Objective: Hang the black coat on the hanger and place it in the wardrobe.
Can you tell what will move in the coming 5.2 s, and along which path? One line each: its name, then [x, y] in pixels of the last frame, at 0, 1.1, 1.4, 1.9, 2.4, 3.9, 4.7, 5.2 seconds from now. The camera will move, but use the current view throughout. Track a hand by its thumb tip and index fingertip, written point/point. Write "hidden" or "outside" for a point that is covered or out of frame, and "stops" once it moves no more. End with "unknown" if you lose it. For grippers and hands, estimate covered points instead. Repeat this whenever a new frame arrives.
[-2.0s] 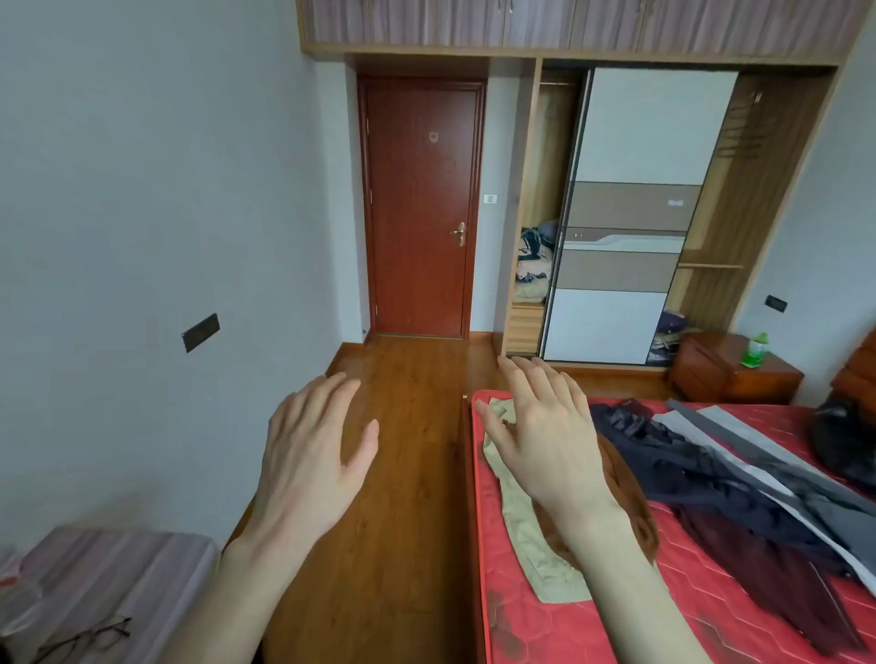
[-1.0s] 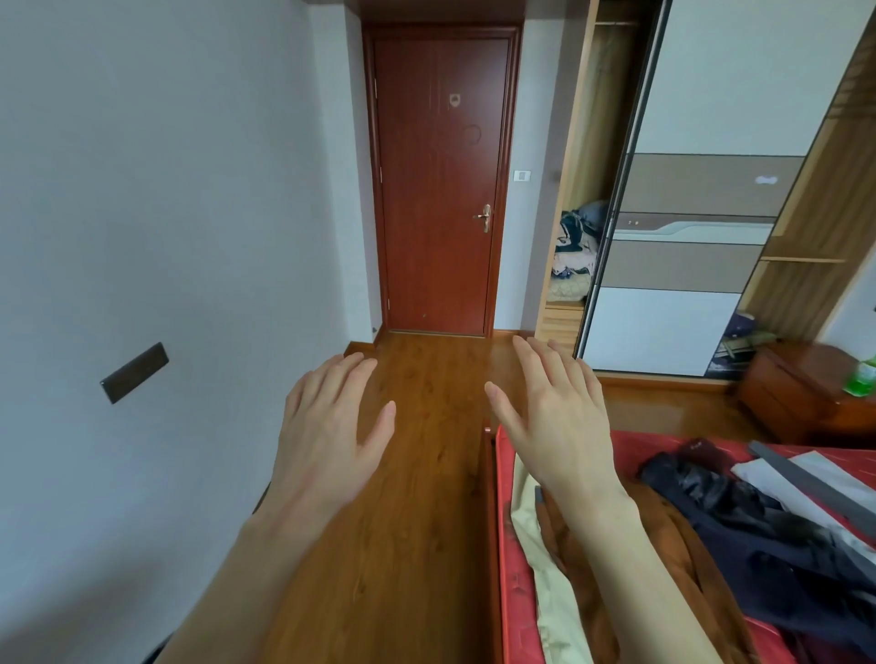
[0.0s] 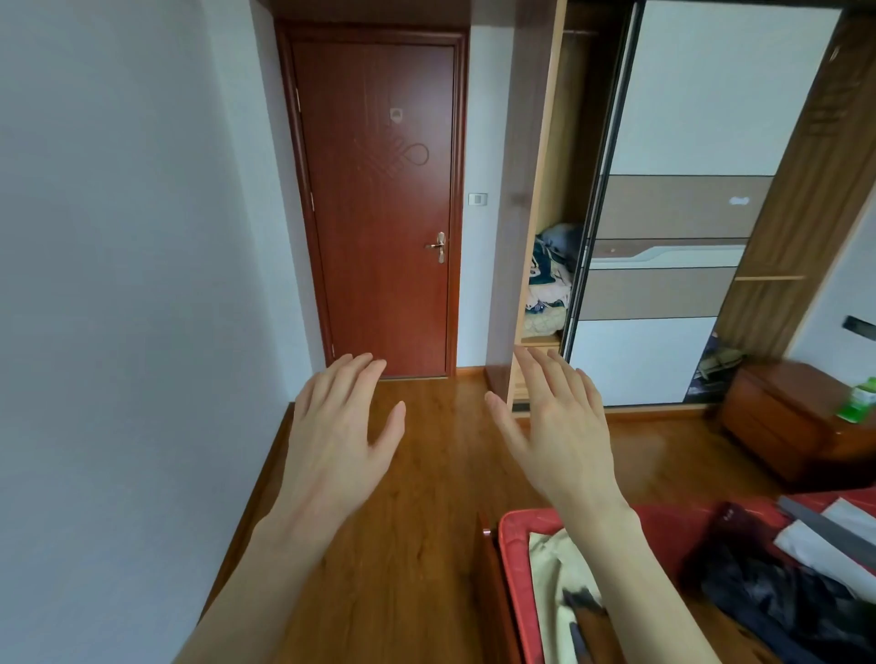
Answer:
left hand: [399, 399]/[384, 365] [455, 261]/[448, 250] [463, 250]/[458, 242] [476, 233]/[474, 226] [520, 229]/[520, 221] [705, 236]/[717, 230] [788, 281]/[814, 282] [842, 318]/[874, 320]
right hand: [494, 391]/[521, 352] [496, 263]/[513, 251] [499, 252]/[515, 243] [500, 233]/[515, 228] [540, 231]/[557, 224] [719, 239]/[747, 237] [786, 292]/[811, 294] [822, 329]/[848, 333]

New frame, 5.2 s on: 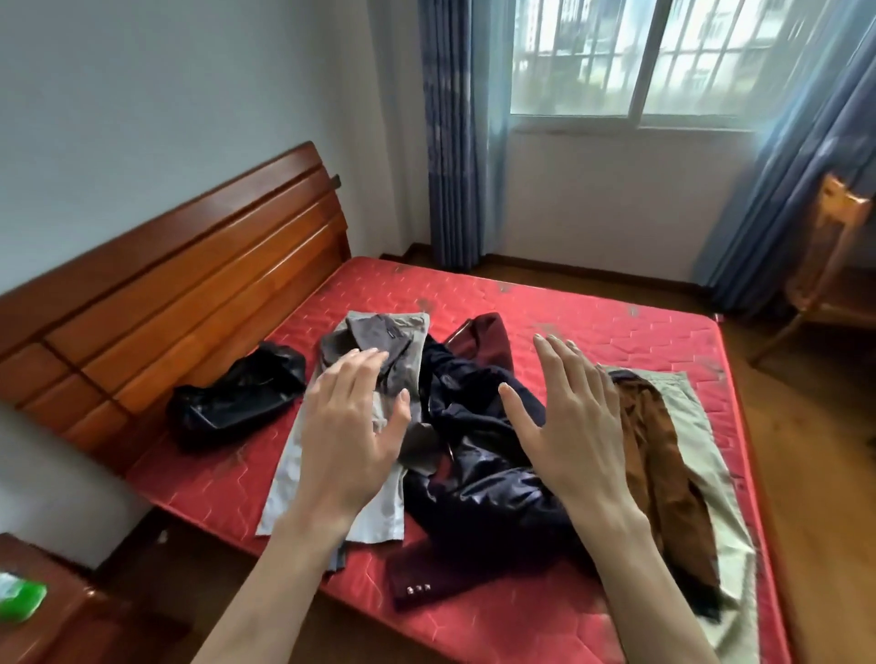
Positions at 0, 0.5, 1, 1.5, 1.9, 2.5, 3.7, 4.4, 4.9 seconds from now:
black coat: [482, 445] [482, 445] [482, 445] [482, 445] [482, 445] [507, 432] [494, 413] [503, 345] [541, 252]
left hand: [401, 393]/[384, 358] [447, 365]/[440, 337] [449, 337]/[445, 319] [478, 403]/[477, 389] [509, 436]/[512, 421] [509, 444]/[524, 437] [482, 417]/[492, 403] [481, 316]/[484, 295] [517, 180]/[516, 176]
right hand: [507, 388]/[542, 338] [521, 364]/[552, 331] [511, 351]/[537, 327] [542, 426]/[560, 410] [553, 468]/[563, 455] [539, 473]/[546, 464] [545, 399]/[550, 402] [572, 280]/[573, 279] [664, 141]/[668, 144]

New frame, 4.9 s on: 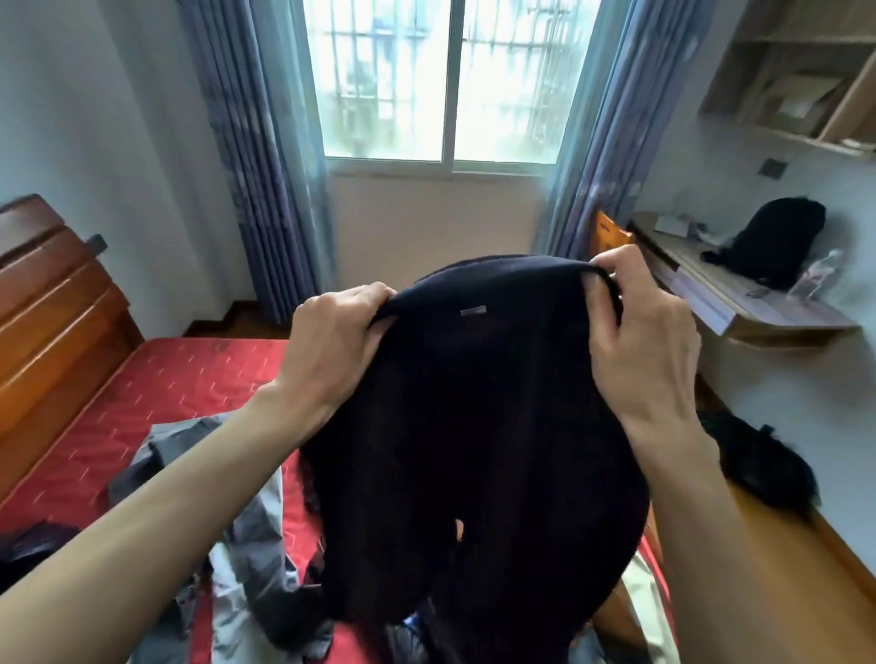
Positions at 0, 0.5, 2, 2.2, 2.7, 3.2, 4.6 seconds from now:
black coat: [472, 452] [495, 493] [567, 598] outside outside hidden hidden
left hand: [395, 313]/[391, 304] [387, 369]/[372, 369] [520, 448]/[506, 439] [585, 481]/[570, 472] outside unknown
right hand: [596, 275]/[596, 273] [564, 361]/[569, 358] [772, 466]/[772, 472] outside unknown

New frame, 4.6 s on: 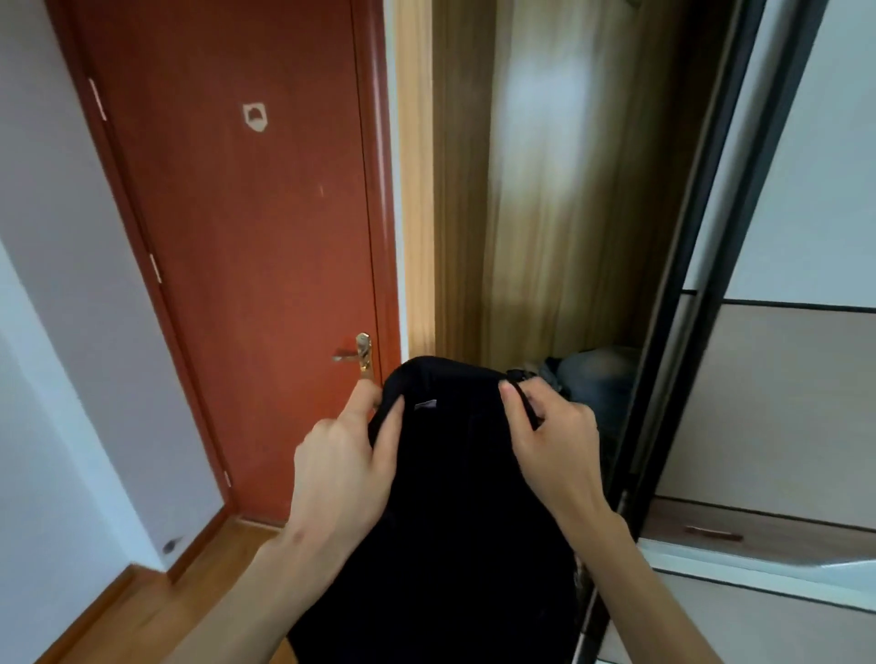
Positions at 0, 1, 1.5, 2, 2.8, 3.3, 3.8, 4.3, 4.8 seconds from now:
black coat: [445, 527] [532, 417] [558, 377] [582, 372] [622, 366] [643, 362] [637, 232] [558, 149] [517, 136]
white sliding wardrobe door with brown bands: [780, 438] [780, 438] [780, 438] outside outside outside stops
white sliding wardrobe door with black edge: [680, 322] [680, 322] [680, 322] [773, 195] outside outside stops
left hand: [396, 403]/[382, 423] [525, 223]/[522, 257] [588, 200]/[584, 227] [599, 212]/[593, 242] [640, 216]/[633, 249] [669, 212]/[658, 243] [654, 113]/[639, 151] outside outside
right hand: [507, 383]/[517, 418] [596, 323]/[603, 324] [622, 290]/[626, 241] [685, 303]/[685, 291] [805, 300]/[827, 310] [819, 269]/[824, 274] [729, 104]/[725, 87] outside outside

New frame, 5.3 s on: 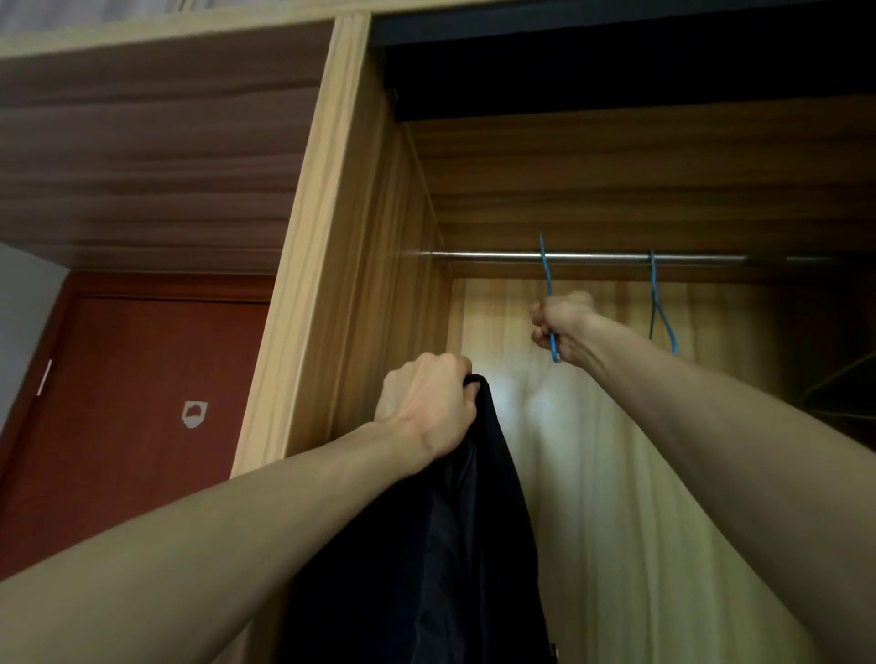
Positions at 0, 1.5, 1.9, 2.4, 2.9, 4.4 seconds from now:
black coat: [431, 548] outside outside hidden hidden hidden
blue wire hanger: [552, 318] outside outside hidden hidden hidden
left hand: [473, 373]/[463, 383] [483, 543]/[461, 586] [424, 639]/outside outside unknown
right hand: [547, 321]/[536, 312] outside unknown

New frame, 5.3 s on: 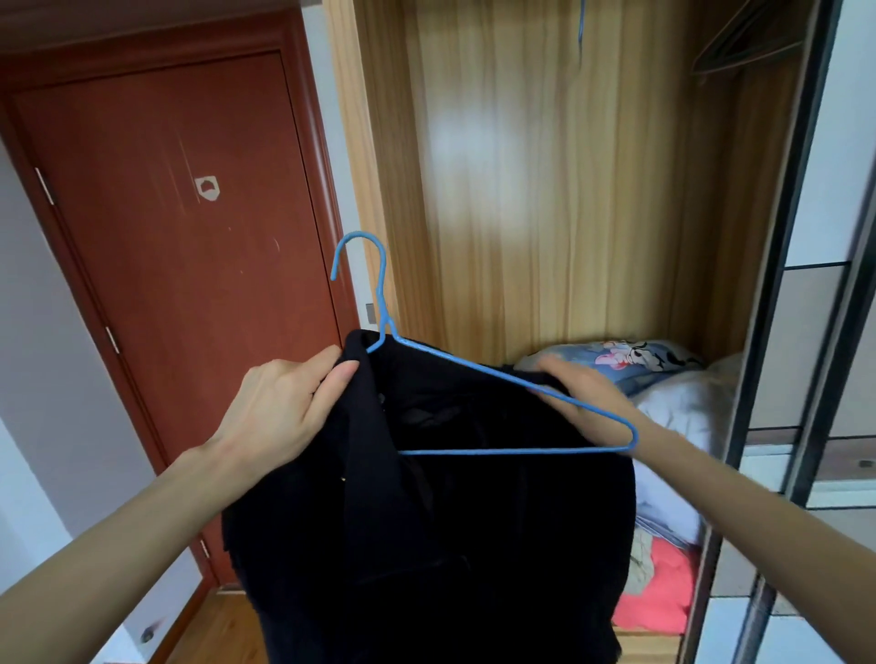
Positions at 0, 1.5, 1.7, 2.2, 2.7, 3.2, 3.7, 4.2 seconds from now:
black coat: [431, 520] [441, 499] [445, 488] [490, 497] [531, 484] [561, 468] [572, 420] [602, 366]
blue wire hanger: [404, 390] [430, 331] [435, 320] [479, 316] [523, 323] [546, 320] [577, 287] [600, 250]
left hand: [346, 359]/[314, 390] [390, 326]/[355, 353] [397, 320]/[365, 360] [445, 332]/[401, 364] [502, 332]/[497, 305] [527, 312]/[514, 334] [557, 274]/[548, 292] [572, 243]/[548, 265]
right hand: [529, 389]/[532, 387] [523, 308]/[514, 330] [533, 342]/[543, 328] [513, 341]/[527, 331] [560, 325]/[576, 329] [625, 331]/[632, 315] [626, 284]/[629, 300] [638, 250]/[637, 263]

